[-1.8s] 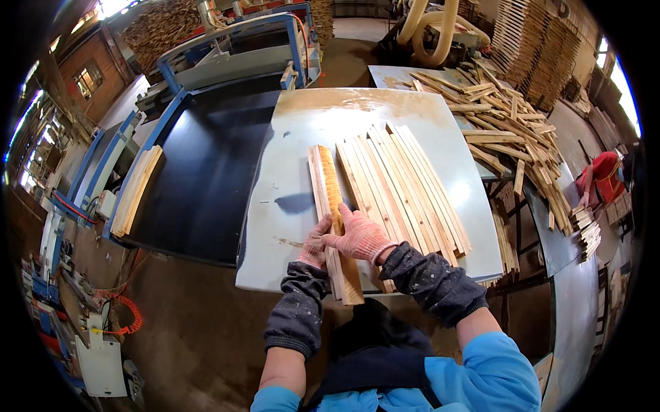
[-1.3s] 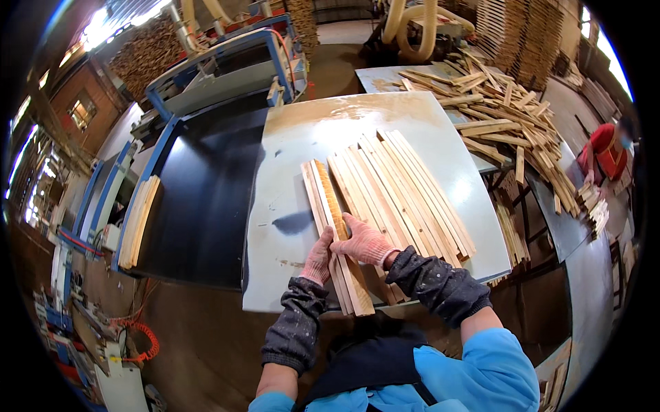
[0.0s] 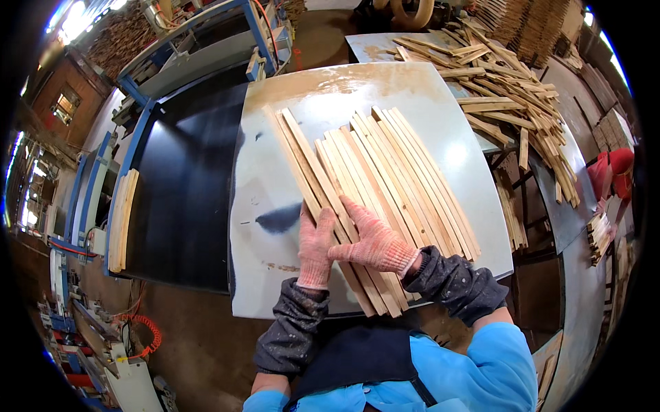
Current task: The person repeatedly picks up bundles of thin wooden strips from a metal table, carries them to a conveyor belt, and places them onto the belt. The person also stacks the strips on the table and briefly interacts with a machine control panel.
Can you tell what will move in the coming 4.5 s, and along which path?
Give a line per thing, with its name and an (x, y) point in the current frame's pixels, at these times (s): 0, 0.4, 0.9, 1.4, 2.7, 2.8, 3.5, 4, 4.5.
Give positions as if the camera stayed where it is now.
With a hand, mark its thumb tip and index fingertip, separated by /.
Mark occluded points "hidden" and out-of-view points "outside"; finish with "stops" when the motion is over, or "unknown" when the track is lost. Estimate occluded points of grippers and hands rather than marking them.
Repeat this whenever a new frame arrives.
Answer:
small bunch of wooden strips: (338, 211) (426, 153) (440, 182) (332, 193) (168, 222) (168, 226) (226, 256) (322, 309) (443, 323)
wide bundle of pale wooden strips: (394, 191) (394, 191) (381, 205) (268, 212) (146, 210) stops
thin pale wooden strip: (318, 211) (327, 228) (326, 217) (219, 221) hidden hidden hidden hidden hidden
left hand: (327, 207)/(317, 195) (339, 223)/(329, 216) (339, 219)/(325, 205) (232, 224)/(225, 210) (150, 230)/(152, 218) (155, 229)/(159, 217) (220, 249)/(231, 239) (323, 306)/(330, 294) (431, 346)/(435, 336)
right hand: (330, 250)/(347, 194) (437, 195)/(440, 149) (442, 210)/(444, 178) (324, 215)/(333, 184) (163, 238)/(175, 221) (163, 241)/(175, 224) (236, 268)/(231, 258) (317, 335)/(333, 308) (400, 366)/(432, 354)

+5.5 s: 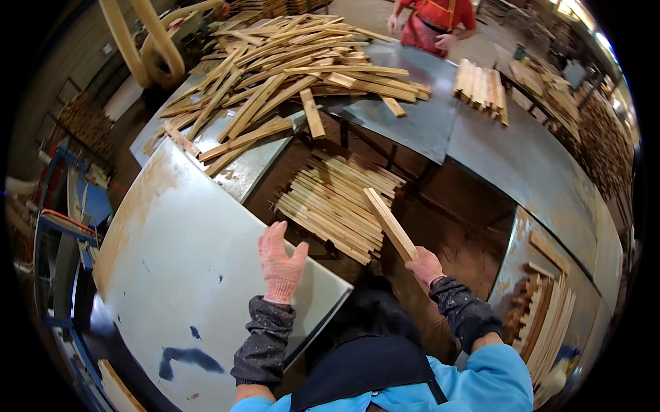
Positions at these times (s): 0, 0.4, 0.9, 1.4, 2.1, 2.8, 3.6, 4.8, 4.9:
small bunch of wooden strips: (392, 227) (344, 184) hidden hidden hidden hidden hidden hidden hidden
small bunch of wooden slats: hidden hidden hidden hidden hidden (499, 95) (502, 99) (410, 160) (409, 164)
left hand: (303, 246)/(283, 223) (291, 258)/(269, 236) (286, 271)/(269, 250) (281, 255)/(262, 243) (359, 238)/(351, 228) (416, 240)/(411, 248) (428, 247)/(423, 246) (417, 170)/(413, 173) (417, 174)/(411, 177)
right hand: (407, 263)/(412, 251) (367, 206)/(371, 200) (352, 217)/(351, 212) (390, 243)/(391, 239) (455, 241)/(452, 242) (494, 119)/(501, 121) (500, 119)/(495, 119) (461, 198)/(450, 176) (460, 201)/(448, 178)

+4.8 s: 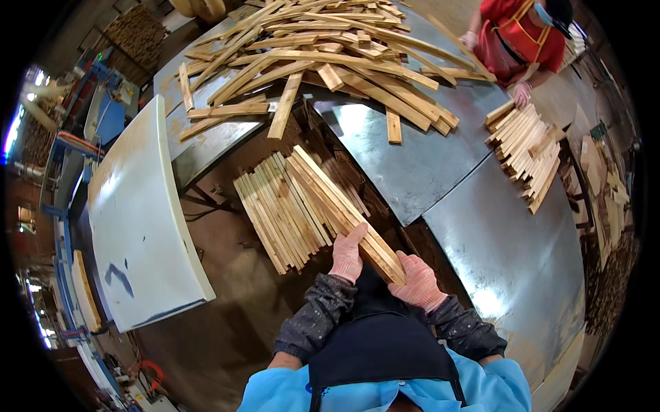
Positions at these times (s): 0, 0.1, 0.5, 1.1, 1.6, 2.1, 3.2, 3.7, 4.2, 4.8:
small bunch of wooden slats: (345, 213) (345, 216) (347, 204) (309, 191) hidden hidden hidden hidden hidden hidden
light wooden slat: hidden hidden hidden hidden hidden hidden (535, 145) (535, 145) (537, 149) (538, 161)
left hand: (360, 224)/(360, 223) (361, 227)/(359, 224) (356, 224)/(359, 224) (312, 364)/(317, 364) (313, 333)/(313, 338) (315, 292)/(315, 296) (395, 271)/(390, 267) (485, 194)/(475, 187) (494, 178)/(488, 174) (497, 191)/(499, 180)
right hand: (391, 286)/(400, 252) (390, 287)/(399, 252) (376, 268)/(387, 246) (330, 233)/(341, 212) (348, 253)/(356, 242) (401, 279)/(409, 272) (514, 225)/(523, 224) (522, 207)/(531, 202) (529, 200)/(536, 199) (531, 207)/(532, 207)

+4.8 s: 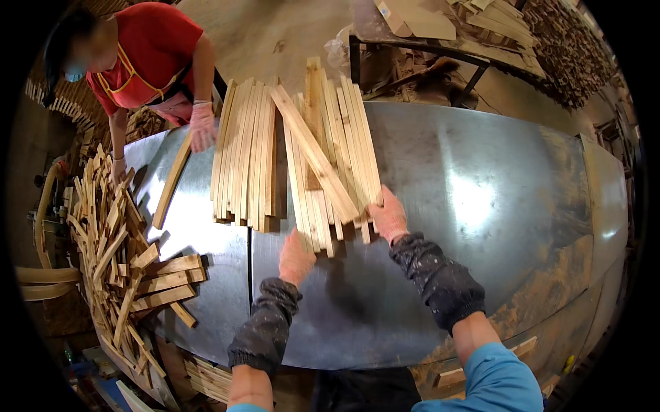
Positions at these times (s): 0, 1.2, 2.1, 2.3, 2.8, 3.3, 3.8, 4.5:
bundle of pale wooden strips: (335, 165) (357, 321) stops
light wooden slat: (315, 152) (318, 318) (337, 356) (337, 383) (342, 394) (357, 395) (354, 386) (346, 406)
brown rough-edged wooden slat: (313, 118) (346, 318) (351, 366) (356, 389) (356, 396) (372, 400) outside outside
left hand: (309, 248)/(301, 231) (333, 361)/(329, 343) (321, 379)/(328, 373) (334, 396)/(341, 386) (346, 407)/(345, 396) (356, 409)/(353, 399) (356, 401)/(349, 395) outside/(352, 407)
right hand: (371, 204)/(375, 195) (331, 376)/(338, 359) (345, 398)/(355, 371) outside/(349, 392) outside/(348, 402) outside/(363, 409) outside outside

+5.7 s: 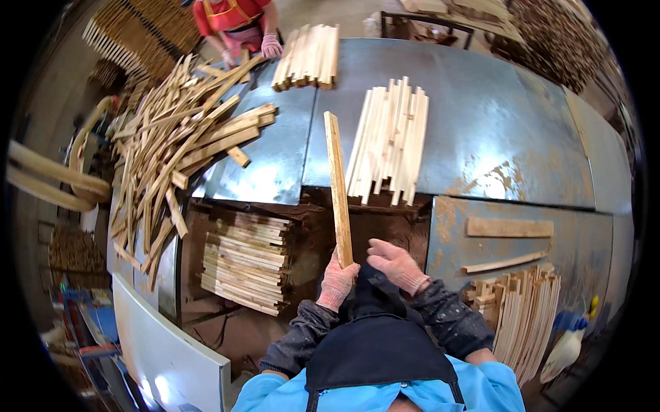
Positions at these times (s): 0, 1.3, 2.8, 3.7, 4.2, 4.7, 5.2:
bundle of pale wooden strips: (389, 142) (389, 142) (393, 135) (331, 164) (224, 400) outside outside
light wooden slat: (338, 191) (258, 240) hidden hidden hidden hidden hidden
left hand: (357, 263)/(349, 246) (314, 345)/(320, 348) (369, 149)/(354, 141) (321, 202)/(298, 192) (244, 406)/(232, 395) outside outside
right hand: (369, 259)/(372, 242) (279, 254)/(280, 247) (413, 148)/(421, 155) (357, 160)/(362, 165) (233, 346)/(232, 327) (216, 395)/(213, 380) (188, 399)/(189, 391)

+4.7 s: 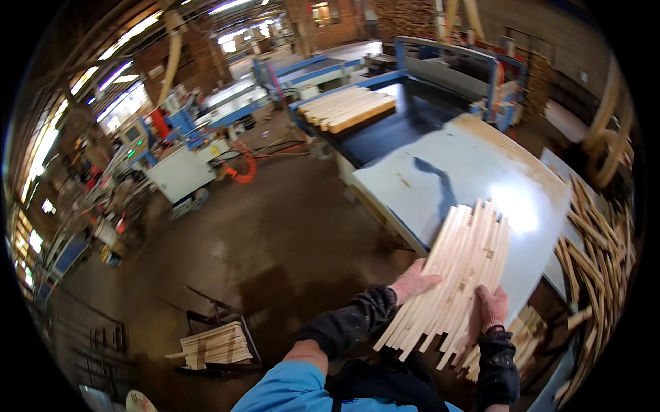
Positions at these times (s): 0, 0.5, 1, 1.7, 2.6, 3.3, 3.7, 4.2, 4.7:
bundle of pale wooden strips: (454, 280) (437, 200) (400, 145) (368, 117) (339, 114) hidden hidden hidden hidden
left hand: (441, 278)/(434, 265) (430, 198)/(414, 190) (398, 157)/(388, 144) (366, 130)/(362, 120) (284, 260)/(284, 264) (242, 252)/(242, 255) (207, 232)/(209, 234) (198, 246)/(201, 250) (148, 188)/(147, 191)
right hand: (482, 288)/(491, 289) (466, 214)/(470, 218) (422, 168)/(426, 176) (390, 140)/(398, 147) (305, 132)/(309, 129) (293, 209)/(301, 209) (256, 189)/(257, 188) (224, 197)/(225, 197) (214, 197)/(215, 197)

